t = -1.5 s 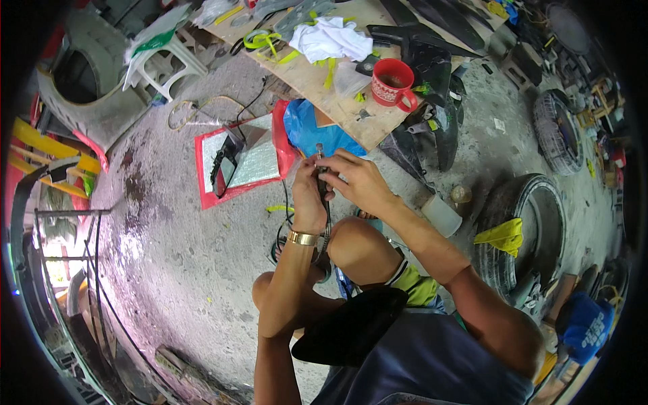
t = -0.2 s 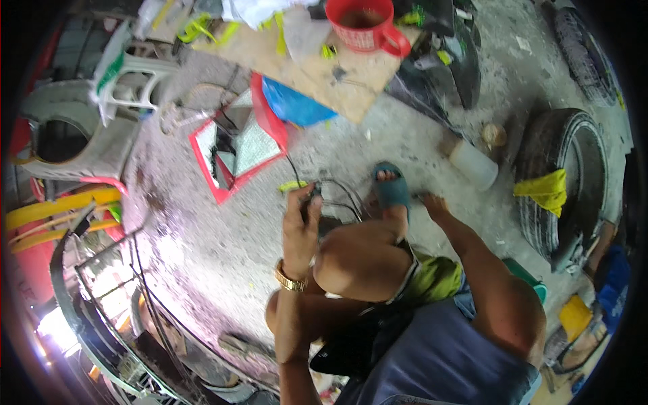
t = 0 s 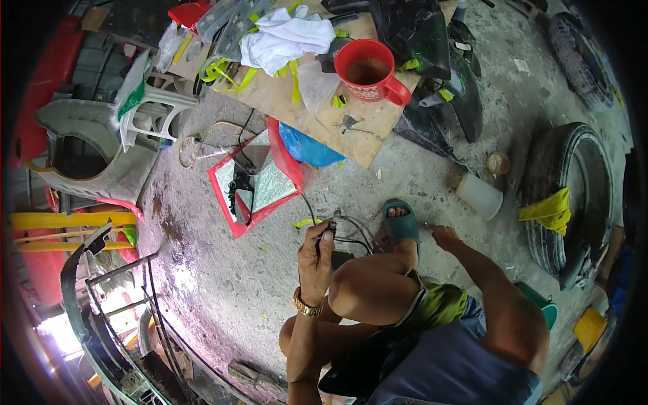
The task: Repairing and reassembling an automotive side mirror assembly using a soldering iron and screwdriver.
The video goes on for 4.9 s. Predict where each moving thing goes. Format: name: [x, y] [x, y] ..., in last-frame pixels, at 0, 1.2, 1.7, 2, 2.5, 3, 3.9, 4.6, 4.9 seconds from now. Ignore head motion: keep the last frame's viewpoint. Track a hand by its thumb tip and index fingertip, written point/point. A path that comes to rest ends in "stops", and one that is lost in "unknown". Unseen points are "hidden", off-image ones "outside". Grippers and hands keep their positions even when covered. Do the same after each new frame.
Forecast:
black rotary tool handpiece with flexible shaft: [324, 236] [332, 217] [339, 222] [339, 227] [344, 225] [339, 226] [340, 227] [354, 235] [350, 234]
small silver wrench: [427, 227] [350, 217] [361, 187] [351, 197] [358, 202] [362, 200] [364, 185] [378, 215] [370, 216]
left hand: [329, 234]/[329, 223] [331, 217]/[326, 211] [347, 226]/[339, 216] [350, 230]/[341, 217] [353, 231]/[345, 216] [350, 231]/[342, 217] [352, 229]/[344, 216] [361, 241]/[355, 230] [350, 244]/[345, 232]
right hand: [434, 234]/[432, 228] [369, 235]/[359, 221] [352, 200]/[362, 209] [347, 219]/[359, 219] [358, 222]/[359, 216] [361, 223]/[357, 213] [358, 187]/[365, 192] [367, 230]/[366, 228] [352, 233]/[356, 231]

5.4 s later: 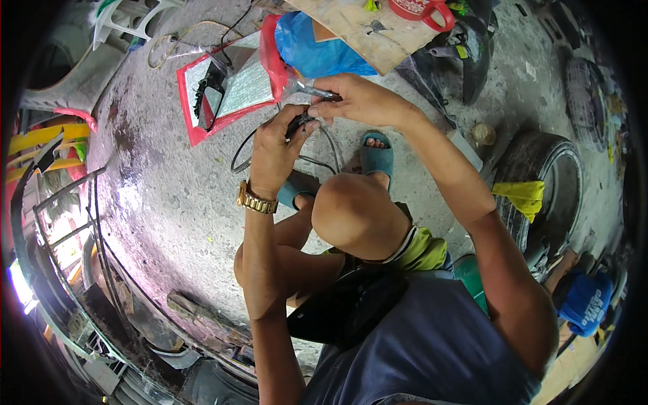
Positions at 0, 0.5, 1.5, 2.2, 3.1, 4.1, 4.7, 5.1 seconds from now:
black rotary tool handpiece with flexible shaft: [297, 124] [295, 130] [299, 126] [307, 127] [310, 128] [312, 135] [307, 130] [324, 23]
small silver wrench: [320, 93] [317, 93] [326, 96] [324, 99] [333, 97] [394, 49] [349, 95] [403, 106]
small black tool nose cap: hidden hidden hidden hidden [328, 117] [381, 53] stops
left hand: [314, 127]/[304, 114] [315, 131]/[305, 118] [318, 131]/[307, 118] [322, 133]/[312, 118] [324, 134]/[315, 119] [327, 138]/[319, 122] [325, 130]/[316, 122] [343, 18]/[330, 12]
right hand: [308, 110]/[311, 109] [306, 110]/[315, 110] [316, 119]/[324, 115] [322, 123]/[327, 117] [328, 123]/[331, 112] [387, 55]/[390, 47] [339, 107]/[340, 107] [390, 114]/[391, 119]

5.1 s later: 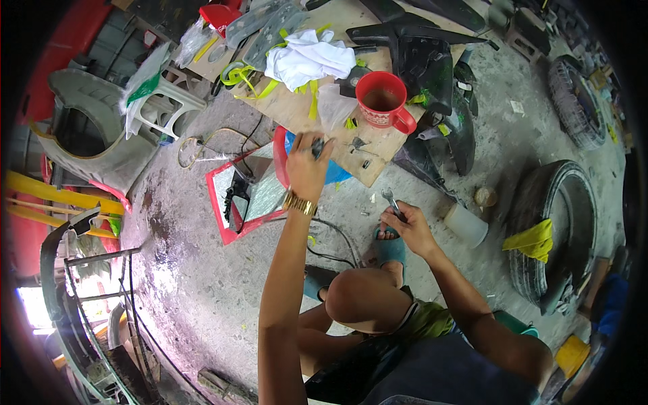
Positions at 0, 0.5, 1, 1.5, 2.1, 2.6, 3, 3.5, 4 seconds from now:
black rotary tool handpiece with flexible shaft: [317, 148] [297, 148] [303, 193] [300, 199] [302, 221] [309, 230] stops
small silver wrench: [394, 206] [373, 167] [336, 170] [330, 187] [323, 212] [332, 221] [340, 228] [336, 217] [334, 223]
small clear plastic bag: [333, 107] [319, 123] [315, 175] [320, 200] [313, 215] [320, 224] [327, 225] stops
bunch of small brown sanding bits: hidden [320, 133] [323, 166] [325, 197] [318, 217] hidden hidden hidden [332, 229]
left hand: [331, 141]/[320, 137] [308, 139]/[301, 139] [316, 181]/[311, 179] [319, 192]/[315, 190] [312, 218]/[304, 218] [325, 226]/[317, 222] [328, 229]/[321, 223] [329, 229]/[322, 214] [333, 228]/[328, 224]
right hand: [383, 216]/[386, 219] [358, 181]/[365, 180] [340, 175]/[344, 170] [339, 190]/[340, 182] [333, 218]/[328, 210] [343, 225]/[339, 217] [349, 228]/[343, 221] [349, 223]/[347, 218] [352, 226]/[345, 217]

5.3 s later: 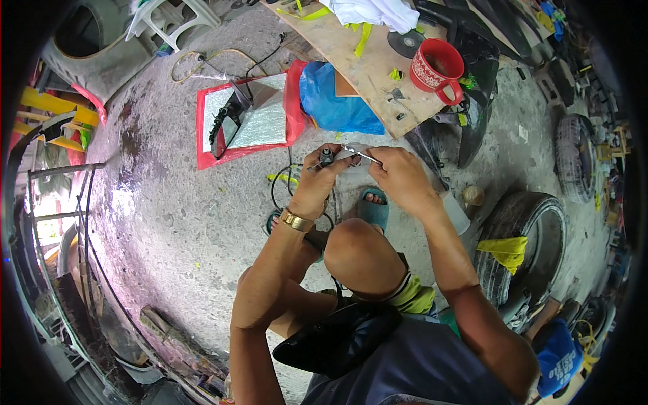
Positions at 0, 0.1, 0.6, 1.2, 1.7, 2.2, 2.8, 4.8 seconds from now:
left hand: [349, 158]/[349, 148] [349, 159]/[349, 151] [348, 166]/[346, 147] [347, 170]/[337, 135] [348, 172]/[342, 147] [351, 171]/[348, 142] [351, 171]/[347, 164] [341, 172]/[331, 163]

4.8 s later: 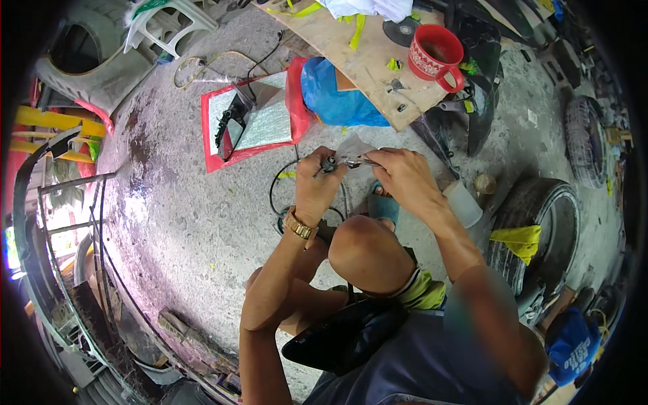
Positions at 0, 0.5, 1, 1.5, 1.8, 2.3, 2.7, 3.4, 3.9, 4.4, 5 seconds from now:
black rotary tool handpiece with flexible shaft: [328, 164] [323, 164] [329, 168] [332, 170] [339, 173] [330, 165] [331, 166] [320, 175] [345, 203] [344, 195] hidden
small silver wrench: [364, 162] [358, 163] [366, 160] [379, 171] [380, 166] [375, 162] [385, 155] [404, 174] [397, 187] [375, 182] [372, 177]
small clear plastic bag: [353, 155] [352, 156] [354, 159] [360, 161] [362, 164] [358, 163] [360, 167] [384, 179] [386, 193] [361, 190] [356, 189]
bunch of small brown sanding bits: [353, 164] hidden hidden hidden [364, 173] [363, 166] [361, 160] [385, 181] [385, 194] [362, 191] hidden
left hand: [345, 168]/[335, 159] [341, 166]/[332, 156] [352, 163]/[347, 165] [353, 169]/[346, 173] [358, 174]/[348, 170] [352, 167]/[342, 159] [354, 167]/[346, 164] [333, 182]/[330, 163] [345, 204]/[345, 196] [345, 183]/[348, 184] [348, 183]/[344, 176]
right hand: [377, 170]/[370, 157] [375, 169]/[367, 157] [367, 170]/[371, 167] [376, 175]/[370, 163] [379, 170]/[373, 158] [374, 168]/[376, 157] [374, 158]/[379, 152] [397, 178]/[400, 174] [392, 192]/[396, 192] [370, 186]/[374, 182] [366, 184]/[369, 183]

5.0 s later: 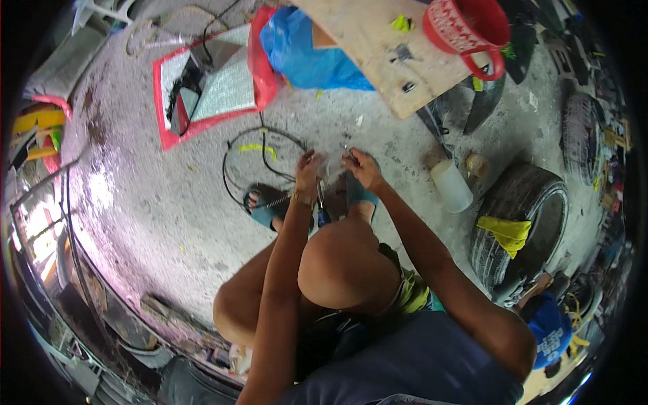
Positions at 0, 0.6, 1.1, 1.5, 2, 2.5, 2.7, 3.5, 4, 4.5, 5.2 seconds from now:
small silver wrench: [350, 153] [353, 145] [369, 151] [379, 148] stops
small clear plastic bag: [331, 165] [326, 167] [316, 170] [337, 158] [339, 158] [338, 161] [339, 162] [328, 179] [327, 175] [334, 175] [323, 176]
left hand: [322, 158]/[317, 149] [308, 162]/[302, 158] [306, 169]/[302, 164] [323, 165]/[325, 167] [329, 160]/[331, 167] [328, 163]/[330, 167] [329, 167]/[331, 171] [316, 179]/[316, 173] [310, 173]/[308, 168] [324, 171]/[320, 169] [321, 173]/[318, 171]
right hand: [344, 161]/[347, 159] [348, 150]/[350, 149] [362, 158]/[365, 149] [340, 166]/[342, 167] [349, 162]/[357, 158] [358, 161]/[358, 158] [360, 164]/[360, 162] [351, 163]/[351, 163] [346, 162]/[346, 165] [341, 166]/[342, 166] [333, 173]/[328, 171]

